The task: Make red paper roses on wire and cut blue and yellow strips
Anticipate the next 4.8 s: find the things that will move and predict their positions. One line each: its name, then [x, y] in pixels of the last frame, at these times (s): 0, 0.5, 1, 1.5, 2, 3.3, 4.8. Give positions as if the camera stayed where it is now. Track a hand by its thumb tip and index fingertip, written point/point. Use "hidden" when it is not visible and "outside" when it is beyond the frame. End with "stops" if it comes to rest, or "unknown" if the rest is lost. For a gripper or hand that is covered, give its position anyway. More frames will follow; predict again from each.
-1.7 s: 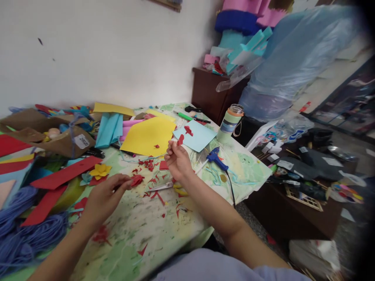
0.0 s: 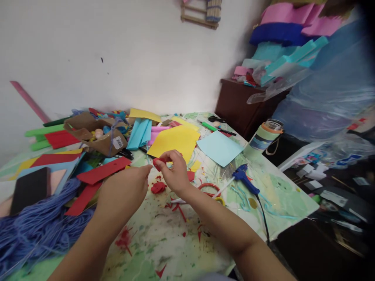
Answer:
red paper rose on wire: [158, 164] [157, 163] [159, 162] [159, 159] [160, 159] [164, 159] [162, 157]
left hand: [145, 174]/[147, 171] [154, 168]/[151, 176] [155, 166]/[155, 168] [154, 163]/[157, 163] [154, 165]/[159, 163] [158, 165]/[157, 166] [158, 161]/[158, 160]
right hand: [156, 160]/[160, 162] [156, 161]/[158, 163] [160, 161]/[160, 159] [158, 163]/[160, 162] [160, 163]/[161, 166] [161, 160]/[168, 169] [161, 162]/[163, 161]

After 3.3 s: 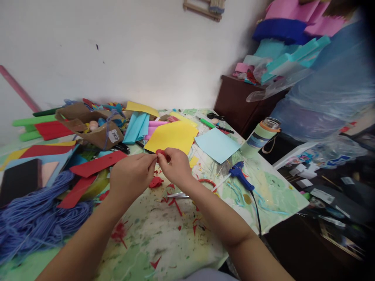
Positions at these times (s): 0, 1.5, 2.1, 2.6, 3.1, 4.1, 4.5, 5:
red paper rose on wire: [161, 154] [159, 151] [155, 154] [158, 154] [154, 155] [151, 149] [156, 152] [158, 153]
left hand: [156, 159]/[154, 160] [156, 155]/[155, 154] [154, 157]/[154, 155] [153, 158]/[154, 156] [148, 156]/[150, 158] [148, 154]/[149, 152] [149, 157]/[150, 153] [151, 161]/[154, 157]
right hand: [158, 154]/[165, 164] [158, 156]/[160, 156] [152, 159]/[153, 151] [149, 157]/[151, 152] [147, 158]/[151, 153] [154, 158]/[161, 140] [149, 157]/[154, 147] [152, 158]/[155, 151]

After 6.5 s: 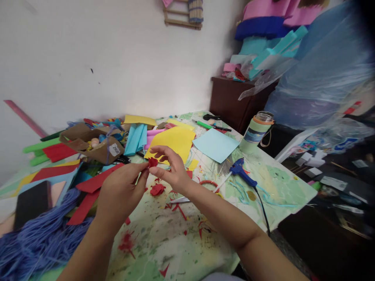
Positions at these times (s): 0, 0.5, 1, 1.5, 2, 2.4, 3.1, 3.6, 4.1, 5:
red paper rose on wire: [152, 162] [154, 162] [143, 158] [129, 154] [130, 151] [169, 161] [176, 170] [180, 174] stops
blue hot glue gun: [240, 170] [240, 170] [240, 170] [240, 170] [240, 170] [240, 170] [238, 169] [256, 160] [209, 188] [205, 188]
right hand: [147, 168]/[151, 152] [142, 171]/[148, 161] [146, 169]/[150, 156] [142, 168]/[147, 162] [136, 189]/[137, 197] [223, 179]/[220, 171] [245, 177]/[245, 173] [249, 162]/[249, 167] [213, 199]/[210, 207] [204, 197]/[205, 207]

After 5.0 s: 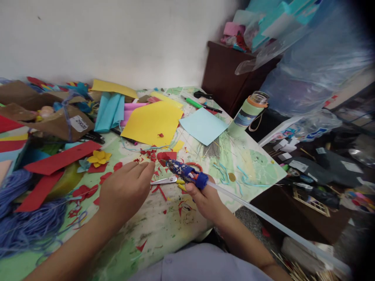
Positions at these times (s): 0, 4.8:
blue hot glue gun: [187, 173] [216, 155]
right hand: [184, 183]/[186, 191] [122, 177]/[113, 176]

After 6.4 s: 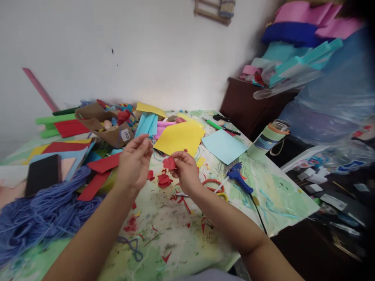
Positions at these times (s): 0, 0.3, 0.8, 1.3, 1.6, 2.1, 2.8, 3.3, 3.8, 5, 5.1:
red paper rose on wire: [123, 117] [138, 108] [128, 123] [124, 130] [122, 131] [115, 123] [166, 158] [167, 164] [166, 166] [172, 167] [172, 167]
red paper petal layer: [169, 163] [176, 158] [157, 144] [128, 134] [126, 134] [116, 126] hidden hidden hidden hidden hidden
left hand: [152, 139]/[148, 137] [179, 158]/[175, 156] [160, 146]/[155, 145] [133, 139]/[130, 136] [129, 139]/[124, 134] [136, 135]/[136, 137] [148, 166]/[151, 171] [152, 171]/[153, 177] [154, 170]/[154, 177] [158, 172]/[160, 176] [158, 172]/[161, 176]
right hand: [174, 159]/[173, 156] [179, 154]/[180, 152] [171, 157]/[171, 160] [167, 161]/[167, 165] [167, 161]/[168, 165] [154, 173]/[159, 176] [171, 157]/[173, 162] [167, 161]/[172, 168] [170, 161]/[172, 168] stops

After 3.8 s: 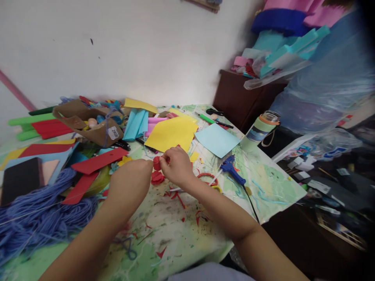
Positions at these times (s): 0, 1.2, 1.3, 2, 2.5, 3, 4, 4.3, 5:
red paper rose on wire: [157, 163] [163, 163] [163, 163] [155, 151] [159, 152] [159, 154] [160, 151] [162, 140] [163, 151]
left hand: [143, 167]/[144, 175] [148, 170]/[152, 173] [148, 170]/[152, 174] [145, 161]/[146, 158] [150, 161]/[154, 159] [151, 162]/[153, 161] [151, 158]/[154, 154] [150, 153]/[154, 149] [154, 158]/[154, 157]
right hand: [161, 158]/[164, 164] [163, 158]/[166, 165] [164, 157]/[166, 165] [155, 156]/[160, 155] [159, 157]/[160, 158] [160, 159]/[162, 160] [163, 150]/[166, 151] [159, 151]/[162, 151] [159, 153]/[161, 152]

